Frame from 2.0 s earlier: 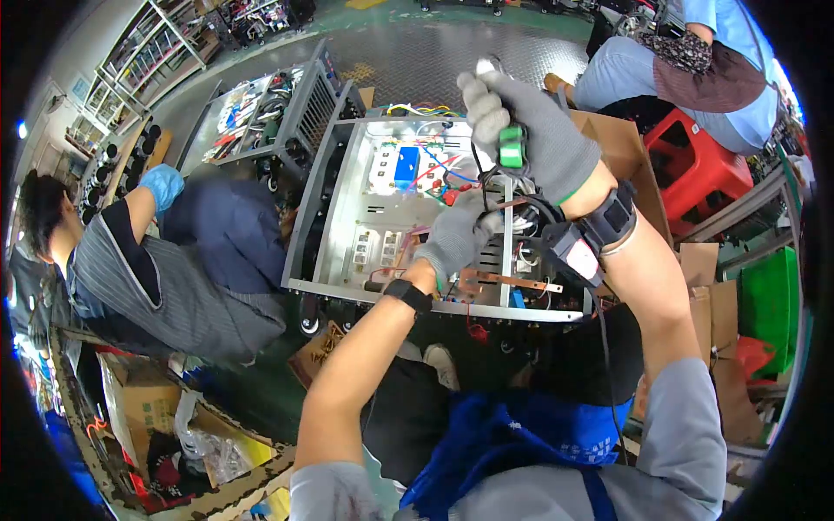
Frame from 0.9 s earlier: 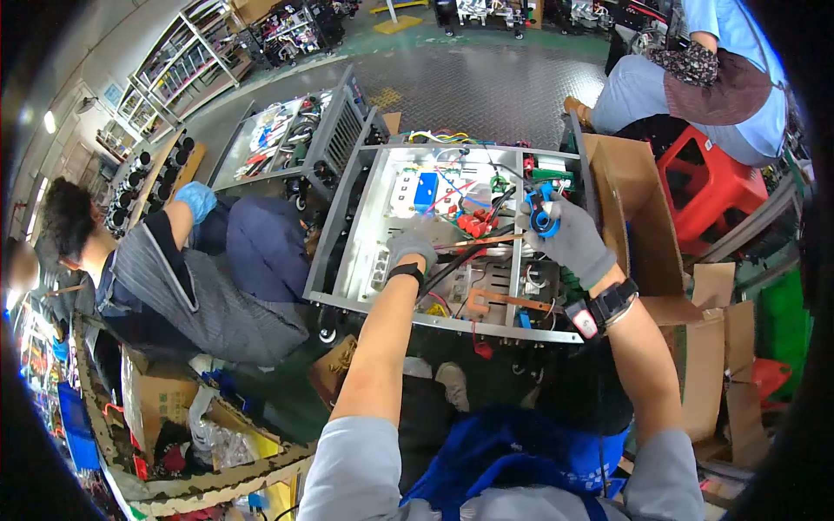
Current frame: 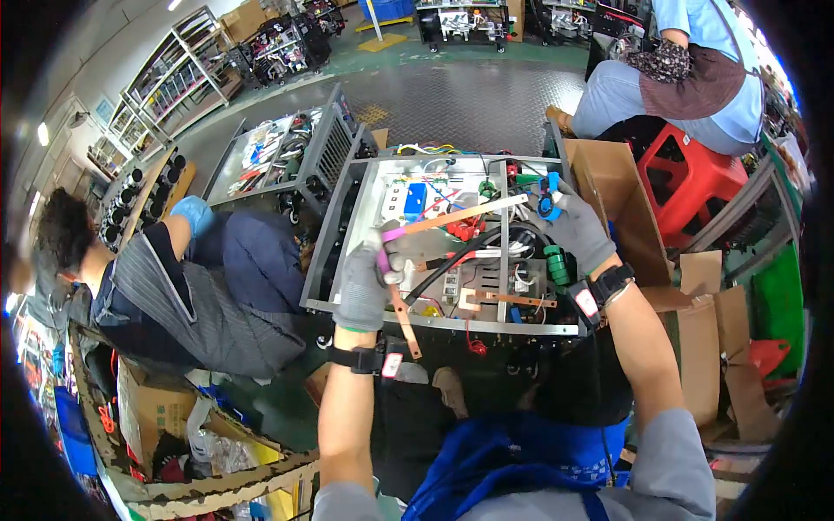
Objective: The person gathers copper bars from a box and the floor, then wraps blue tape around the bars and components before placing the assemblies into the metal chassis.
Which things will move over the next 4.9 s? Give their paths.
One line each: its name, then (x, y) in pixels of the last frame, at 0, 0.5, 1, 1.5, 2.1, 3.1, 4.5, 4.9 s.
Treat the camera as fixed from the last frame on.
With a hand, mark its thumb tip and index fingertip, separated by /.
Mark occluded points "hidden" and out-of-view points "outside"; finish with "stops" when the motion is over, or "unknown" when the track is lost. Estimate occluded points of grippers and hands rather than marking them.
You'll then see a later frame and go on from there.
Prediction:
blue ring-shaped sensor: (550, 199) (533, 204) (536, 191) (526, 201) (550, 188) (497, 204) (454, 227) (407, 228)
L-shaped copper bar with pink sleeve: (395, 233) (400, 231) (402, 235) (392, 237) (351, 233) (432, 235) (436, 245) (420, 235)
left hand: (371, 231)/(395, 228) (379, 227)/(404, 227) (383, 230)/(403, 231) (373, 233)/(391, 230) (339, 218)/(346, 196) (406, 235)/(410, 227) (466, 253)/(455, 234) (410, 230)/(424, 244)
right hand: (556, 196)/(544, 181) (545, 200)/(529, 183) (538, 201)/(533, 176) (531, 193)/(519, 179) (554, 173)/(540, 169) (504, 224)/(480, 192) (458, 215)/(462, 205) (453, 237)/(449, 219)

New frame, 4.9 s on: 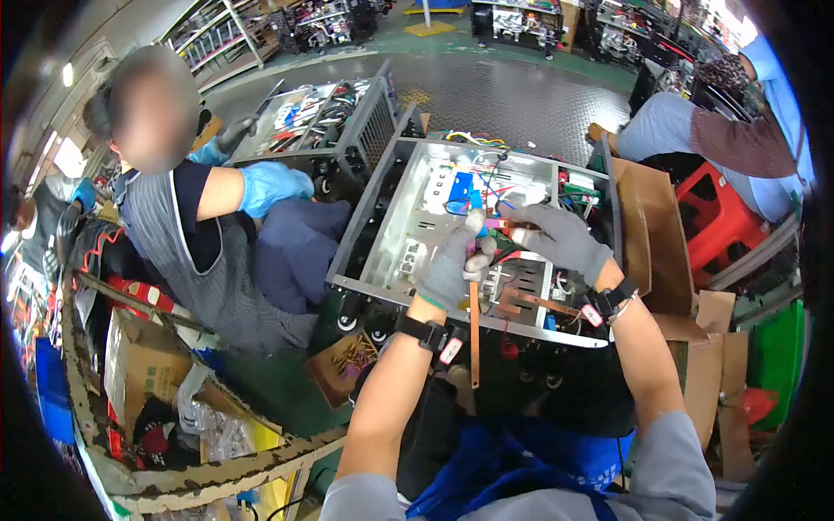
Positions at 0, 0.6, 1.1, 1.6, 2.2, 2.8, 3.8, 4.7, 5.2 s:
blue ring-shaped sensor: (476, 215) (484, 233) (469, 233) (478, 235) (477, 241) (476, 243) (465, 234) (478, 218) (520, 178)
L-shaped copper bar with pink sleeve: (489, 225) (473, 253) (464, 251) (471, 248) (459, 252) (464, 249) (445, 269) (423, 251) (413, 243)
copper bar with hooked end: (533, 301) (533, 301) (533, 273) (501, 218) (476, 263) (469, 264) (504, 315) (458, 216) (501, 205)
left hand: (480, 218)/(489, 235) (482, 235)/(488, 248) (467, 237)/(474, 246) (480, 240)/(476, 236) (463, 240)/(472, 239) (458, 256)/(443, 245) (451, 230)/(435, 241) (468, 218)/(460, 210) (415, 217)/(412, 215)
right hand: (521, 233)/(517, 214) (526, 230)/(518, 215) (554, 295)/(554, 287) (527, 246)/(519, 237) (496, 264)/(495, 235) (472, 259)/(470, 229) (467, 244)/(465, 221) (476, 235)/(478, 207) (510, 191)/(525, 176)

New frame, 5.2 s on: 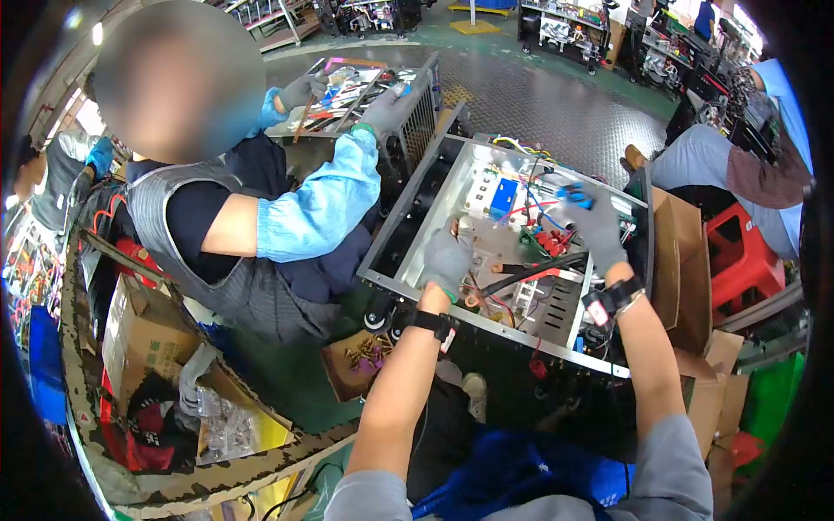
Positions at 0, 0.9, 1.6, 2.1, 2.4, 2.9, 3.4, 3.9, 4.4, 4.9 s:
blue ring-shaped sensor: (575, 198) (493, 194) (506, 178) (522, 170) (513, 171) (514, 163) (507, 164) (504, 166) (514, 168) (524, 169)
L-shaped copper bar with pink sleeve: (456, 247) (415, 295) stops
copper bar with hooked end: (556, 224) (476, 181) (496, 193) (511, 190) (502, 185) (497, 179) (522, 202) (526, 200) (505, 188) (511, 187)
left hand: (465, 222)/(459, 219) (478, 186)/(479, 185) (495, 183)/(496, 176) (505, 194)/(498, 180) (499, 180)/(491, 171) (495, 173)/(487, 160) (485, 176)/(505, 178) (494, 187)/(511, 190) (503, 198)/(514, 201) (507, 194)/(520, 202)
right hand: (564, 210)/(579, 196) (489, 211)/(496, 186) (509, 170)/(500, 168) (524, 161)/(508, 150) (519, 164)/(507, 148) (517, 157)/(510, 137) (516, 155)/(504, 151) (511, 162)/(501, 164) (515, 188)/(517, 180) (523, 190)/(524, 188)

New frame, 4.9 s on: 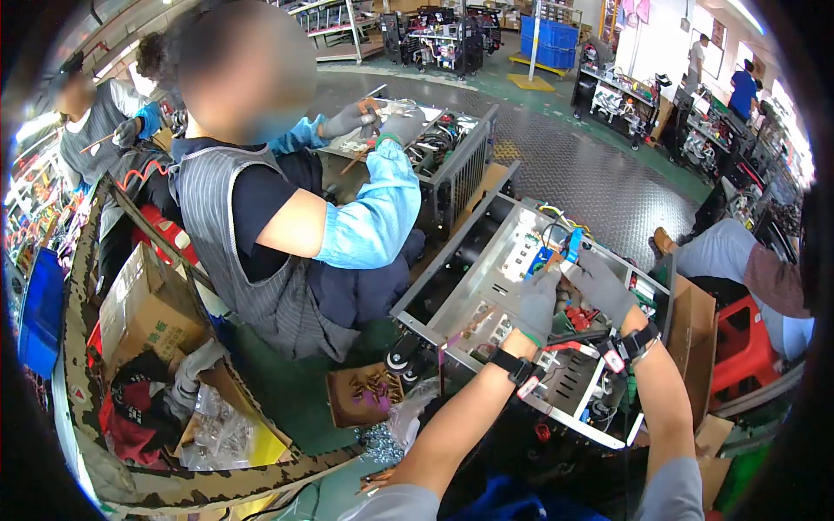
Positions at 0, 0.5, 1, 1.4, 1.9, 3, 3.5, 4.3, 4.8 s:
blue ring-shaped sensor: (573, 247) (572, 248) (563, 248) (564, 249) (564, 250) (562, 251) (561, 249) (577, 255) (629, 277)
L-shaped copper bar with pink sleeve: (446, 345) (446, 345) (446, 345) (446, 345) (446, 345) (446, 345) (446, 345) (446, 345) (445, 322)
copper bar with hooked end: (559, 263) (559, 258) (553, 259) (552, 260) (552, 261) (549, 261) (550, 262) (567, 265) (621, 295)
left hand: (555, 269)/(564, 278) (555, 261)/(563, 270) (544, 262)/(553, 271) (544, 263)/(551, 273) (543, 264)/(553, 272) (541, 263)/(552, 271) (543, 263)/(555, 271) (516, 263)/(520, 269) (460, 325)/(451, 325)
right hand: (569, 268)/(569, 265) (566, 273)/(563, 267) (559, 270)/(566, 262) (561, 276)/(564, 260) (559, 275)/(562, 268) (559, 272)/(565, 260) (558, 274)/(571, 226) (577, 266)/(569, 242) (625, 291)/(623, 265)

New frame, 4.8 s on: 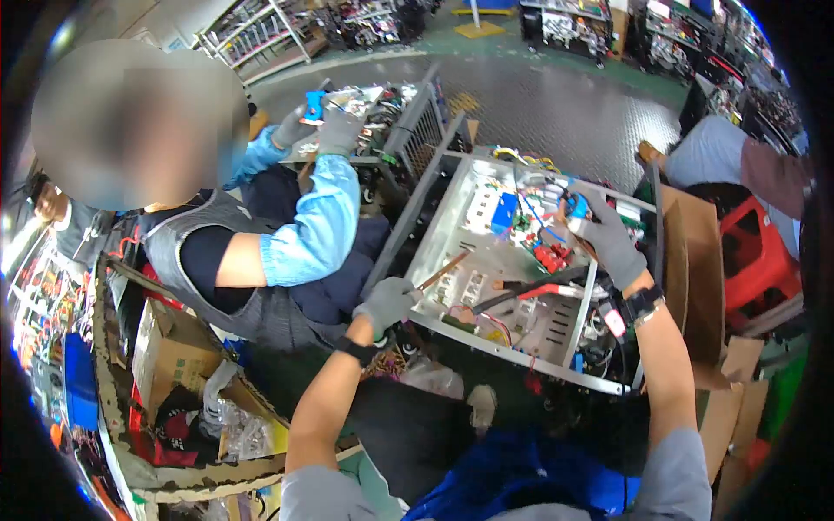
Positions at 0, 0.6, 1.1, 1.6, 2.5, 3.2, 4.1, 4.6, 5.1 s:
blue ring-shaped sensor: (576, 207) (539, 191) (535, 178) (528, 201) (480, 238) (496, 228) (509, 234) (481, 226) (484, 212)
L-shaped copper bar with pink sleeve: (412, 293) (411, 271) (429, 240) (438, 246) (447, 256) (482, 232) (487, 245) (480, 232) (481, 215)
copper bar with hooked end: (571, 229) (545, 217) (539, 200) (532, 217) (475, 250) (489, 238) (498, 248) (483, 243) (498, 233)
left hand: (415, 295)/(409, 297) (396, 252)/(408, 251) (402, 232)/(425, 227) (411, 236)/(430, 234) (431, 240)/(442, 248) (455, 234)/(478, 239) (473, 230)/(493, 233) (454, 215)/(484, 221) (462, 208)/(486, 221)
right hand: (573, 224)/(568, 194) (540, 220)/(529, 174) (537, 204)/(528, 160) (531, 222)/(521, 186) (487, 266)/(477, 227) (499, 253)/(492, 214) (520, 254)/(505, 213) (500, 247)/(476, 214) (513, 226)/(506, 213)

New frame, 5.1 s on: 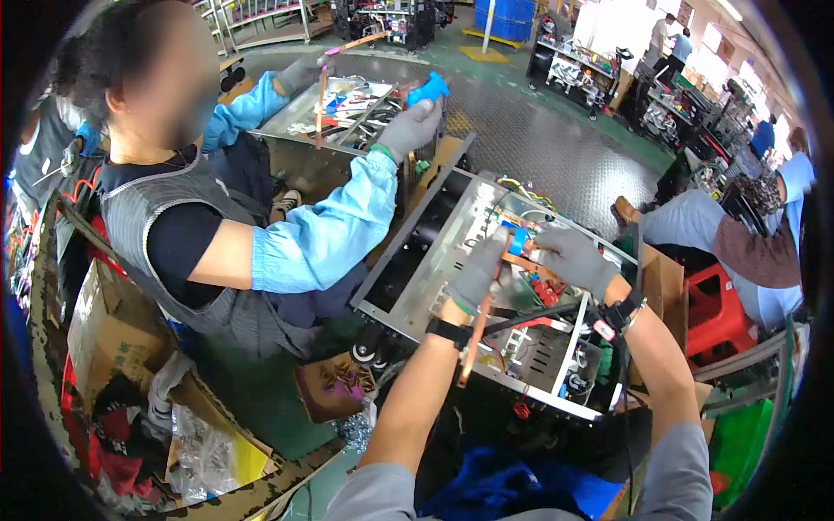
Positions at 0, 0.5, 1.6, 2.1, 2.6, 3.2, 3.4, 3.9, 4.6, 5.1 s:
blue ring-shaped sensor: (517, 241) (520, 242) (518, 245) (520, 244) (504, 242) (499, 247) (514, 254) (508, 222) (497, 208) (495, 207)
L-shaped copper bar with pink sleeve: (502, 241) (499, 249) (493, 269) (491, 269) (487, 253) (478, 262) (495, 263) (490, 222) (482, 206) (480, 205)
copper bar with hooked end: (524, 263) (526, 266) (524, 268) (527, 267) (527, 266) (541, 260) (544, 272) (535, 253) (527, 238) (527, 237)
left hand: (502, 233)/(519, 250) (506, 234)/(519, 256) (504, 234)/(514, 254) (509, 233)/(515, 250) (491, 234)/(501, 254) (477, 243)/(494, 260) (495, 250)/(507, 265) (493, 205)/(505, 213) (481, 214)/(484, 220) (481, 209)/(492, 208)
right hand: (541, 259)/(534, 245) (541, 255)/(536, 247) (532, 253)/(532, 247) (530, 250)/(529, 246) (544, 281)/(547, 245) (644, 236)/(618, 231) (606, 253)/(583, 246) (584, 262)/(572, 257) (569, 243)/(557, 238) (574, 237)/(562, 239)

